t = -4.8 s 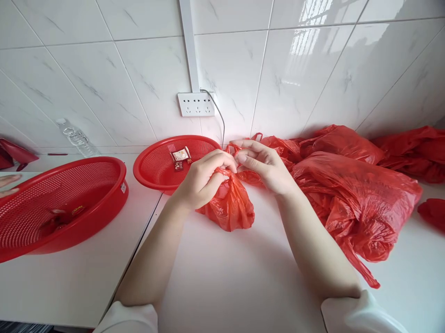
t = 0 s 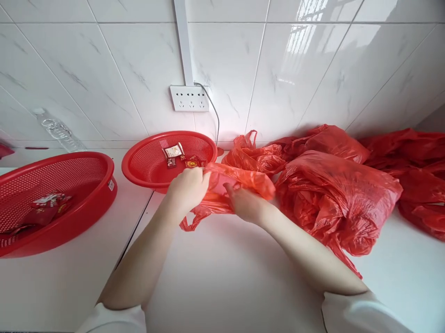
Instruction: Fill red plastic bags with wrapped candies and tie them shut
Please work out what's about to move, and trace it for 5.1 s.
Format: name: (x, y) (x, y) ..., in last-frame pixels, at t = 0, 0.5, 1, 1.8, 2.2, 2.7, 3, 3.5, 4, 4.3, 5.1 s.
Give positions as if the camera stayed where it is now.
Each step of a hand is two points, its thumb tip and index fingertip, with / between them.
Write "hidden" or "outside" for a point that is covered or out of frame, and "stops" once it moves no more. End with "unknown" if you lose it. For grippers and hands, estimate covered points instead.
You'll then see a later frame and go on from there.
thin red plastic bag: (233, 187) (229, 191) (222, 216) (220, 215) (220, 212) (209, 222) (216, 222) (227, 222) stops
red plastic colander basket: (169, 161) (169, 161) (169, 161) (169, 161) (169, 161) (171, 160) (177, 155) (198, 150) (198, 148) (202, 149) (198, 149)
cream and dark red snack packet: (173, 151) (173, 151) (173, 151) (173, 151) (173, 151) (173, 151) (173, 151) (173, 151) (222, 178) (223, 194) (236, 181)
left hand: (205, 172)/(203, 185) (223, 210)/(228, 210) (212, 221)/(217, 214) (214, 214)/(214, 201) (208, 224)/(215, 196) (181, 181)/(192, 182) (183, 191)/(192, 184) (194, 200)/(205, 195) stops

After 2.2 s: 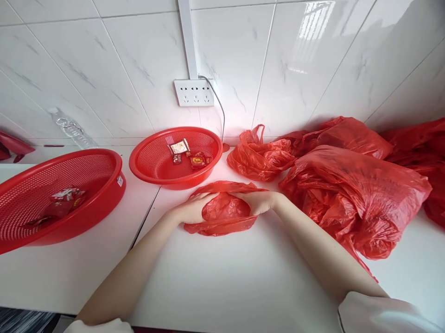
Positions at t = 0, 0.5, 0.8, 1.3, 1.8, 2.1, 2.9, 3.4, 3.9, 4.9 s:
thin red plastic bag: (224, 209) (212, 219) (220, 219) (231, 218) stops
red plastic colander basket: (176, 157) (175, 156) (181, 151) (202, 146) (202, 144) (207, 145) (203, 145) (202, 145) (204, 144) (214, 142)
cream and dark red snack packet: (179, 147) (179, 147) (179, 147) (179, 147) (227, 174) (227, 190) (239, 176) (241, 184) (237, 209) (237, 209)
left hand: (212, 220)/(220, 193) (185, 177)/(196, 178) (187, 187)/(196, 180) (199, 196)/(210, 191) (198, 196)/(209, 191) (199, 197)/(209, 193) (199, 196)/(208, 191) (199, 196)/(209, 191) (201, 197)/(211, 193) (203, 199)/(212, 194)
right hand: (248, 216)/(227, 192) (237, 216)/(220, 203) unknown

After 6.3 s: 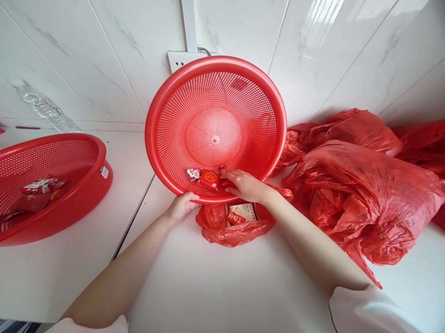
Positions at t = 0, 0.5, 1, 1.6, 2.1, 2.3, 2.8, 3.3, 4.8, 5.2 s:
orange-red wrapped candy: hidden (229, 174) (226, 172) (225, 183) (226, 188) (226, 188) (238, 188) (243, 218) stops
small dark red and gold candy: (222, 170) (222, 170) (222, 170) (222, 170) (222, 170) (222, 170) (222, 170) (223, 169) (237, 220) hidden
right hand: (228, 188)/(221, 179) (226, 182)/(227, 185) (229, 172)/(222, 180) (226, 190)/(224, 194) (230, 198)/(226, 199) (233, 196)/(225, 198) (244, 194)/(234, 192) (224, 186)/(221, 170) (230, 188)/(233, 195) (216, 209)/(209, 181)

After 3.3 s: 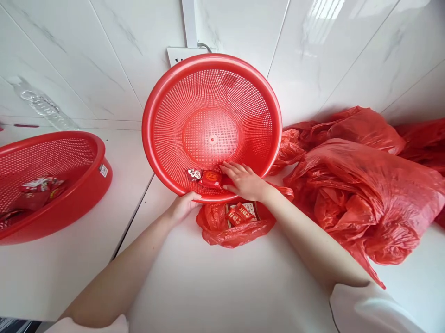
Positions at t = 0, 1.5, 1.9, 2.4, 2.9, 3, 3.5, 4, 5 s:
red plastic colander basket: (212, 130) (210, 131) (221, 130) (227, 131) (220, 132) stops
small dark red and gold candy: (224, 167) (238, 219) hidden hidden hidden hidden hidden hidden hidden
red square packet with gold emblem: (211, 178) (211, 178) (212, 185) (225, 186) (226, 161) (227, 161) (223, 166) (230, 170) (258, 206)
right hand: (225, 185)/(221, 169) (231, 186)/(234, 194) (217, 208)/(210, 179) (221, 200)/(217, 181) (230, 164)/(227, 160) (230, 163)/(227, 160) (228, 168)/(224, 164) (231, 175)/(231, 155) (261, 215)/(252, 208)

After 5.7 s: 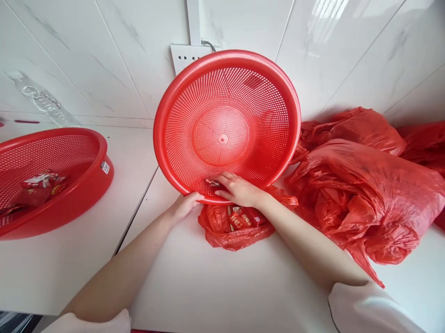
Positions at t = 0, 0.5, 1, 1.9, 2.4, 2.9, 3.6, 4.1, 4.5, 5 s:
thin red plastic bag: (237, 226) (237, 226) (237, 226) (237, 226) (237, 226) (237, 226) (237, 226) (237, 226) (251, 215) (261, 168)
red plastic colander basket: (227, 129) (217, 131) (211, 127) (292, 57) outside hidden outside outside stops
red colander basket with white sticker: (51, 182) (51, 182) (51, 182) (25, 178) (147, 149) (148, 143) stops
small red and white candy: (212, 182) (226, 183) (230, 228) (230, 228) (230, 228) (230, 228) (230, 228) (230, 228) (230, 228) hidden
left hand: (205, 196)/(212, 187) (201, 191)/(213, 187) (191, 184)/(204, 178) (111, 177)/(109, 169) (151, 175)/(163, 161) unknown
right hand: (217, 194)/(209, 180) (229, 193)/(226, 195) (253, 179)/(247, 169) unknown

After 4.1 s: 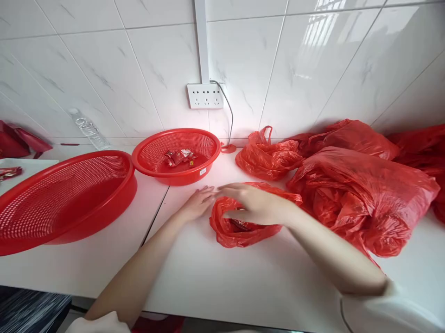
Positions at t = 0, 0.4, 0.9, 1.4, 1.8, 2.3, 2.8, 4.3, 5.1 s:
thin red plastic bag: (249, 218) (256, 209) (255, 158) (243, 190) (236, 188) (236, 179) (244, 185) (249, 175) (305, 220)
right hand: (229, 213)/(215, 199) (301, 183)/(292, 171) (317, 115)/(317, 107) (256, 155)/(247, 144) (260, 162)/(260, 160) (255, 143)/(247, 128) (258, 140)/(258, 147) (297, 156)/(301, 158) (323, 196)/(320, 203)

